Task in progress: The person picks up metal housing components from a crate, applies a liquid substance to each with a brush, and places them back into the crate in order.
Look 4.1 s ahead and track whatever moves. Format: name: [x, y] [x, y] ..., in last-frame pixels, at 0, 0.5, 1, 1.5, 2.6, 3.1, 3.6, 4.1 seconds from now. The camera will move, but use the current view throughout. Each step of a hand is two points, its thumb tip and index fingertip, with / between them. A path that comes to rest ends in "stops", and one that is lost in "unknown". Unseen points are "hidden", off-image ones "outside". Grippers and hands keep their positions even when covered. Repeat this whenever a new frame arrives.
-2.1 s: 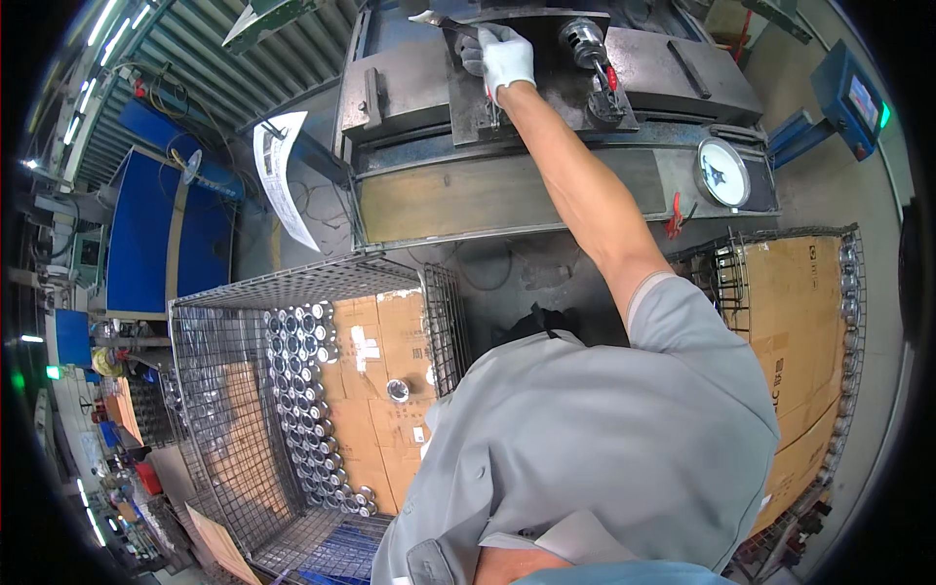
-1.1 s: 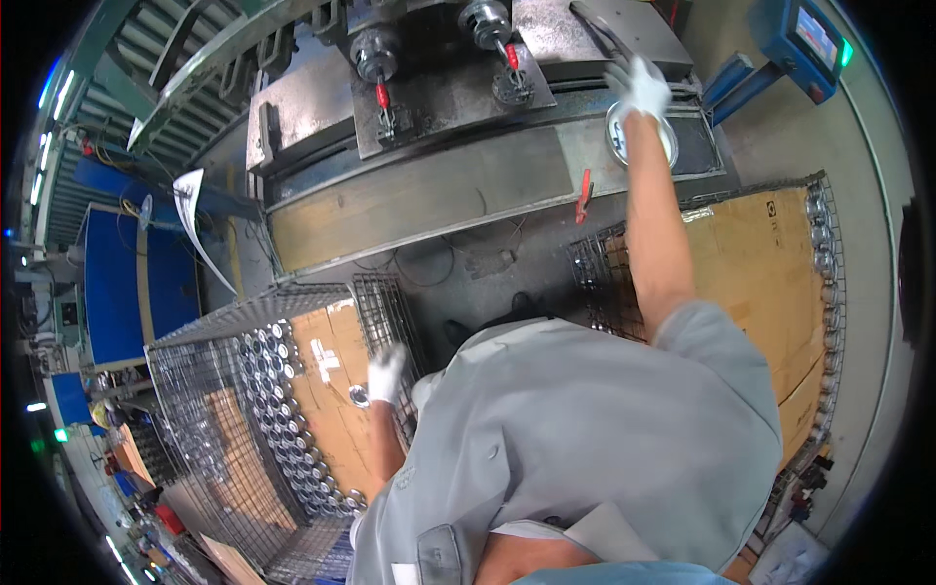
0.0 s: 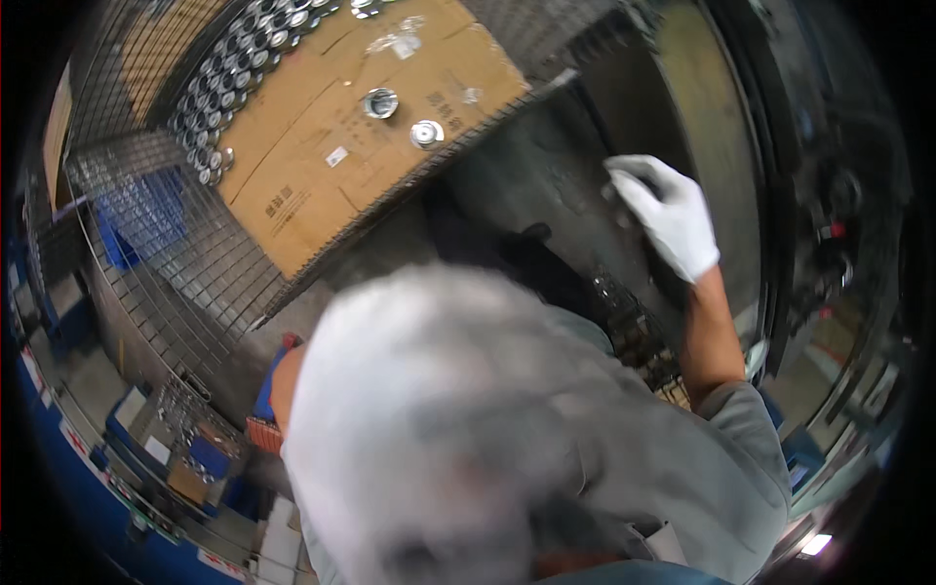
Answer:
red air blow gun: [716, 328] [716, 328] [716, 328] [716, 328] [715, 326] [724, 376] [752, 369] [753, 378]
round metal housing: [380, 104] [378, 121] [363, 114] [652, 97] [744, 92] stops
round metal housing: [426, 135] [383, 121] [366, 70] [726, 201] [748, 138] stops
left hand: [545, 473]/[561, 455] [378, 130]/[359, 130] [367, 125]/[375, 123] [647, 81]/[649, 73] [798, 486]/[815, 475] [727, 527]/[754, 526] [733, 565]/[727, 557] [804, 441]/[802, 418]
right hand: [621, 177]/[616, 165] [405, 159]/[418, 137] [397, 102]/[425, 77] [683, 194]/[688, 191] [694, 302]/[705, 318] [712, 349]/[714, 349] [737, 342]/[741, 330] [741, 354]/[741, 345]

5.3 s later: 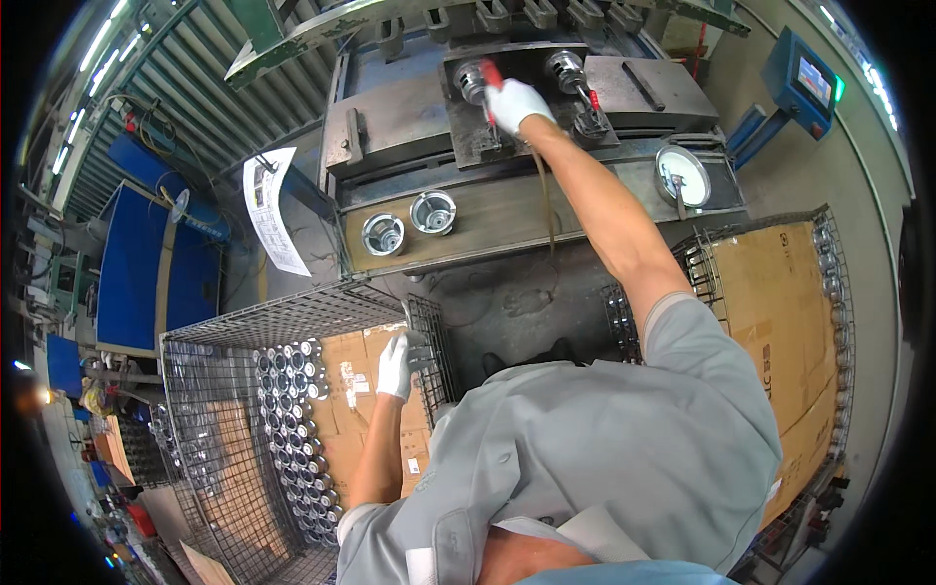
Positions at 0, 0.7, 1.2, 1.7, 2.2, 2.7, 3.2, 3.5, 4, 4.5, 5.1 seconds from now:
red air blow gun: [491, 76] [648, 221] [641, 211] [641, 211] [641, 211] [641, 211] [642, 220] [563, 107] [438, 69] [643, 149] [645, 227]
round metal housing: [469, 80] [469, 80] [469, 80] [469, 80] [377, 108] [504, 194] [514, 192] stops
round metal housing: [565, 69] [565, 69] [565, 69] [565, 69] [493, 67] [572, 178] stops
round metal housing: [383, 234] [383, 234] [383, 234] [383, 234] [383, 234] [383, 234] [383, 234] [383, 234] [383, 234] [378, 236] [356, 190]
red-handled toggle clamp: [488, 117] [488, 117] [423, 131] [436, 193] stops
left hand: [402, 332]/[416, 334] [386, 242]/[398, 243] [405, 108]/[404, 107] [379, 108]/[391, 118] [403, 96]/[374, 99] [513, 225]/[492, 213] [495, 243]/[467, 218] [504, 244]/[489, 228] [444, 286]/[426, 279] [393, 250]/[372, 242] [319, 201]/[352, 178]
right hand: [477, 88]/[489, 98] [639, 226]/[645, 226] [576, 163]/[576, 156] [527, 91]/[540, 97] [509, 84]/[533, 56] [570, 210]/[586, 184] [630, 226]/[649, 213] [558, 115]/[560, 106] [449, 77]/[450, 78] [625, 146]/[627, 140] [635, 246]/[659, 247]

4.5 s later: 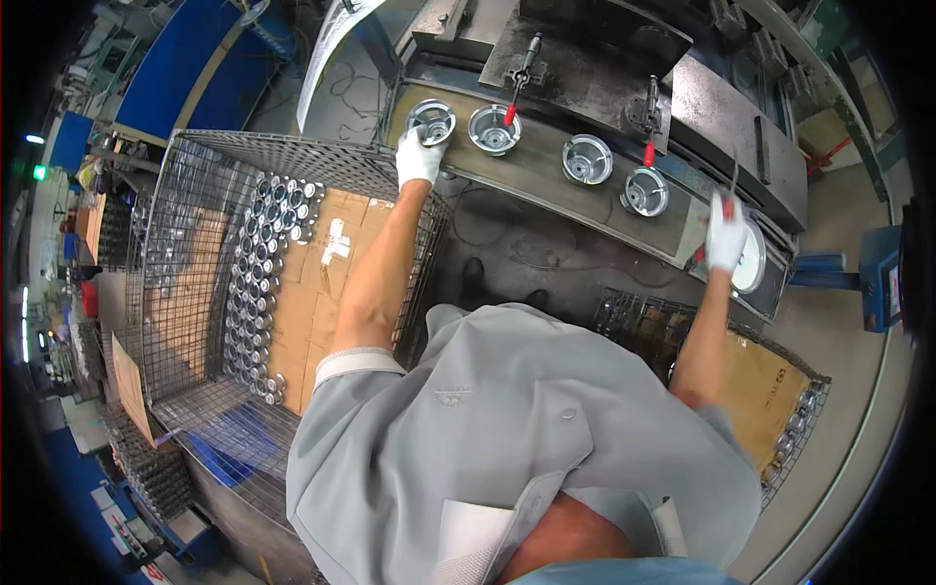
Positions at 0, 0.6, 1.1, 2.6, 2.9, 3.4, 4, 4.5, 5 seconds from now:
red air blow gun: [728, 209] [681, 273] [680, 262] stops
round metal housing: [430, 123] [432, 66] [532, 11] [553, 12] stops
round metal housing: [494, 129] [494, 129] [494, 129] [494, 129] [513, 130] [620, 50] [654, 74] [666, 61] [666, 61]
red-handled toggle clamp: [649, 154] [649, 154] [649, 154] [649, 154] [649, 154] [650, 155] [650, 157] [668, 98] [668, 98]
left hand: [439, 142]/[423, 124] [388, 60]/[436, 54] outside/[532, 8] [501, 3]/[512, 23] [472, 131]/[468, 112] [611, 40]/[621, 49] [655, 56]/[661, 70] [640, 58]/[636, 68] [599, 192]/[630, 181]
right hand: [716, 195]/[721, 190] [662, 283]/[680, 299] [532, 145]/[566, 131] [583, 64]/[588, 58] [507, 150]/[516, 141] [639, 116]/[664, 103] [631, 154]/[655, 141] [670, 138]/[699, 140] [663, 260]/[677, 266]

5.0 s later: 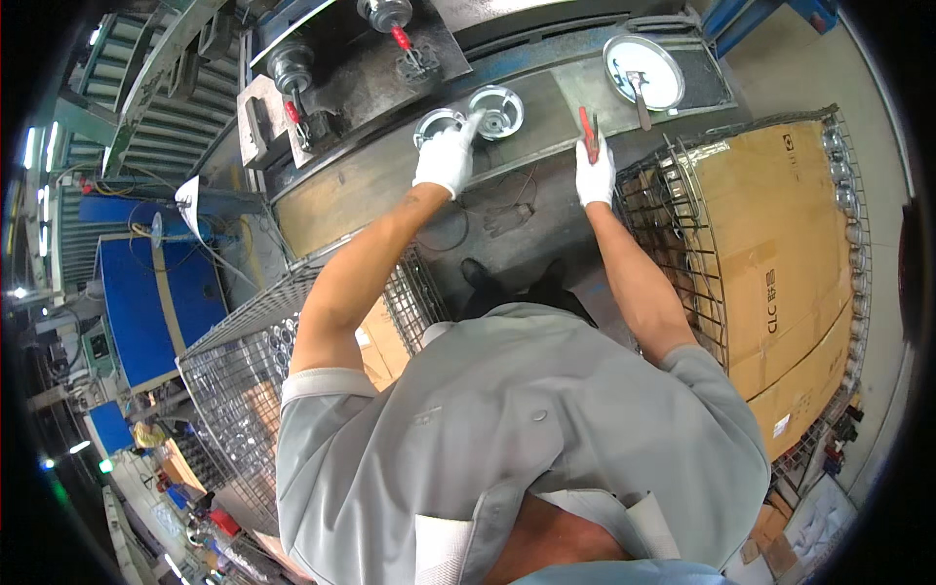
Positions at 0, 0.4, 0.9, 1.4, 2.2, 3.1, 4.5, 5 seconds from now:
red air blow gun: [588, 135] [552, 188] [547, 182] [506, 195] [586, 141] [596, 139] stops
round metal housing: [436, 129] [436, 129] [436, 129] [437, 140] [441, 143] [429, 136] [844, 221] [848, 220]
round metal housing: [494, 111] [490, 108] [487, 110] [485, 111] [485, 111] [485, 122] [845, 256] [849, 247]
left hand: [463, 147]/[478, 114] [480, 136]/[477, 126] [477, 140]/[473, 130] [469, 122]/[470, 124] [476, 110]/[462, 121] [429, 161]/[419, 153] [835, 226]/[842, 199] [839, 227]/[841, 203]
right hand: [577, 142]/[598, 133] [544, 192]/[551, 182] [540, 190]/[549, 179] [504, 204]/[514, 191] [567, 142]/[576, 137] [483, 147]/[488, 145] [837, 247]/[846, 258] [839, 238]/[849, 254]

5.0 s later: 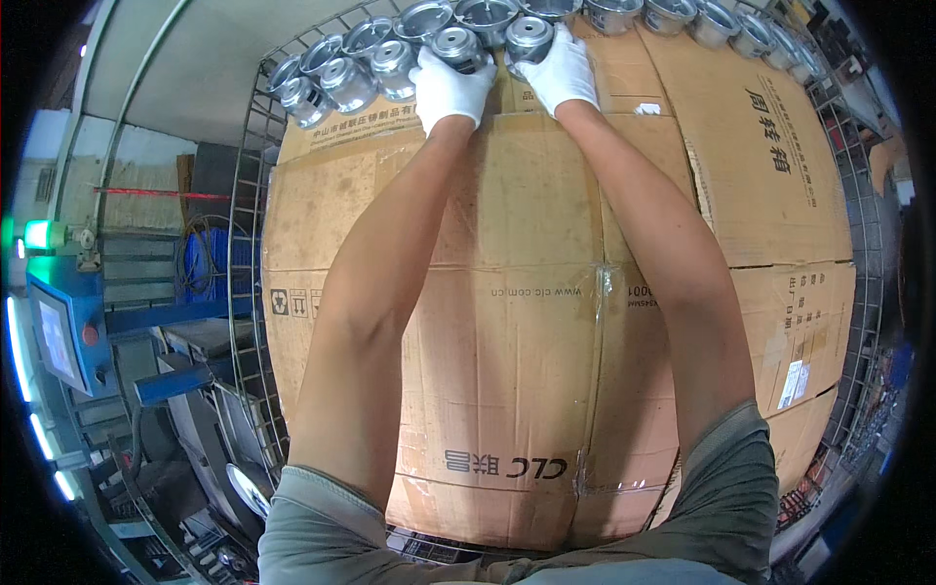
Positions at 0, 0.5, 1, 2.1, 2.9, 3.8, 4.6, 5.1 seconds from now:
dark-handled brush: [266, 528] [266, 528] [266, 528] [287, 484] [288, 451] [245, 578] [188, 507] [259, 446]
round metal housing: [455, 48] [439, 71] hidden hidden hidden hidden hidden hidden
round metal housing: [529, 39] [513, 54] hidden hidden hidden hidden hidden hidden
left hand: [485, 67]/[430, 55] [453, 271]/[411, 237] [422, 577]/[426, 569] outside/[450, 582] [461, 580]/[466, 575] [522, 569]/[521, 562] [532, 570]/[531, 563] [546, 559]/[549, 553]
right hand: [514, 61]/[556, 25] [541, 173]/[566, 136] [276, 537]/[264, 515] [300, 495]/[304, 490] [297, 454]/[301, 461] outside/[244, 583] [192, 527]/[188, 520] [247, 475]/[245, 464]

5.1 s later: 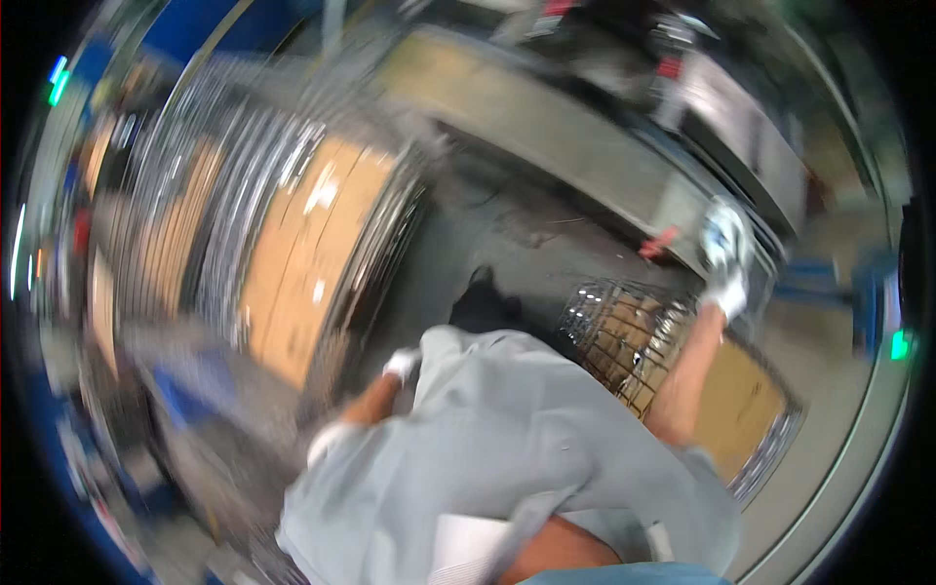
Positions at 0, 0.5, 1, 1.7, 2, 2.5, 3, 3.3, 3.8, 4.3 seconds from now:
dark-handled brush: [721, 252] hidden hidden hidden hidden hidden hidden [691, 248] [691, 248] [697, 256]
round metal housing: hidden hidden [216, 351] [226, 341] [237, 338] [298, 336] [302, 331] [389, 159] [440, 66] [434, 68]
round metal housing: hidden hidden hidden hidden [232, 317] [291, 314] [337, 268] [509, 98] [498, 90] [498, 90]
round metal housing: hidden [238, 340] [238, 340] [238, 340] [246, 333] [301, 338] [277, 341] hidden hidden hidden
round metal housing: hidden hidden hidden hidden [225, 303] [283, 299] [286, 306] [286, 306] hidden hidden
left hand: [410, 377]/[409, 375] [410, 401]/[406, 404] [273, 386]/[258, 384] [242, 346]/[239, 343] [255, 342]/[252, 342] [314, 343]/[310, 343] [319, 340]/[318, 341] [396, 187]/[391, 183] [430, 97]/[420, 55] [398, 164]/[401, 158]
right hand: [730, 248]/[730, 240] [599, 255]/[600, 255] [299, 313]/[297, 294] [226, 313]/[215, 301] [238, 320]/[233, 314] [303, 318]/[297, 298] [344, 272]/[349, 264] [490, 123]/[495, 121] [680, 244]/[687, 258] [693, 253]/[696, 255]

